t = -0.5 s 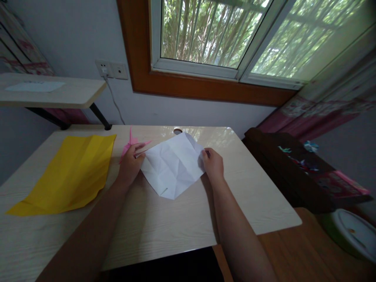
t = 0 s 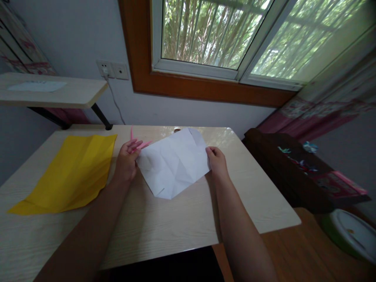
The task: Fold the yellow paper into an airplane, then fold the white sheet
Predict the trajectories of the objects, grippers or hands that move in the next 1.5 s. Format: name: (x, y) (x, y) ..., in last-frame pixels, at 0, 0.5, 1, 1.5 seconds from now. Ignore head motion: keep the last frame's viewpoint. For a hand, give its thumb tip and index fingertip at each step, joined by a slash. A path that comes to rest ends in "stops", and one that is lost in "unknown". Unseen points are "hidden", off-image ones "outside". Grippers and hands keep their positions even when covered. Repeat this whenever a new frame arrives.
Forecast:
creased white paper sheet: (173, 163) (174, 163) (174, 170) (174, 174)
left hand: (142, 149)/(137, 141) (141, 149)/(137, 141) (144, 151)/(145, 146) (143, 155)/(151, 153)
right hand: (207, 148)/(206, 150) (209, 147)/(209, 149) (208, 153)/(206, 150) (196, 157)/(192, 154)

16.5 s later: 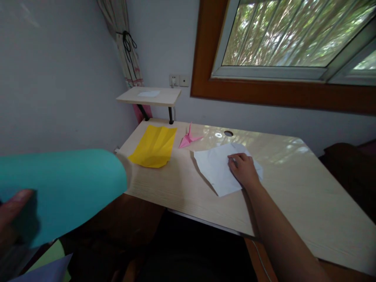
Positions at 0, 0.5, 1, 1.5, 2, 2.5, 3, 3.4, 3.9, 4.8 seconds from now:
creased white paper sheet: (224, 167) (222, 169) (220, 171) (223, 169) (223, 172) (221, 172) (218, 162) (217, 163) (218, 163) (242, 157)
turquoise paper sheet: hidden (144, 145) (145, 155) (150, 152) stops
right hand: (231, 161)/(229, 157) (231, 162)/(228, 158) (230, 161)/(227, 156) (227, 164)/(226, 155) (235, 157)/(238, 151) (237, 154)/(241, 147) (246, 161)/(242, 157) (248, 187)/(246, 177) (251, 186)/(253, 189) (289, 163)/(292, 164)

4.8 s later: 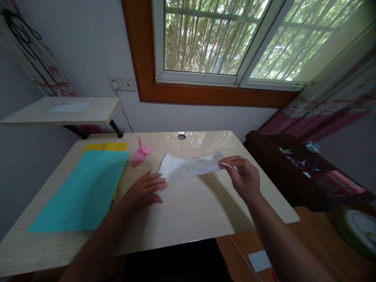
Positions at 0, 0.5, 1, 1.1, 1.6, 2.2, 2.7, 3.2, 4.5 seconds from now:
creased white paper sheet: (191, 166) (185, 192) (179, 186) (179, 186) (179, 180) (179, 181) (176, 181) stops
left hand: (161, 199)/(166, 187) (147, 162)/(144, 166) (158, 169)/(162, 159) (172, 180)/(175, 169) (184, 190)/(186, 176) (185, 190)/(187, 175) (166, 185)/(165, 170) (151, 173)/(151, 166) (143, 156)/(140, 159)
right hand: (224, 166)/(226, 167) (221, 150)/(223, 150) (202, 161)/(200, 155) (201, 161)/(199, 155) (202, 177)/(203, 163) (196, 173)/(192, 163) (188, 172)/(190, 161) (189, 172)/(190, 161) (190, 172)/(188, 164)

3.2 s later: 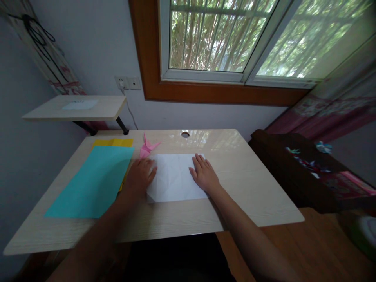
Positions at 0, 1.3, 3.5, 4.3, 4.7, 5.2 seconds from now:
creased white paper sheet: (177, 177) (177, 177) (182, 174) (169, 179) (169, 177) (170, 174)
left hand: (155, 168)/(155, 161) (148, 151)/(145, 154) outside (166, 172)/(163, 161) (161, 169)/(157, 157) (163, 165)/(157, 154)
right hand: (192, 169)/(193, 158) (193, 169)/(191, 161) (192, 170)/(192, 162) (183, 170)/(182, 161) (179, 169)/(178, 158) (181, 168)/(184, 156)

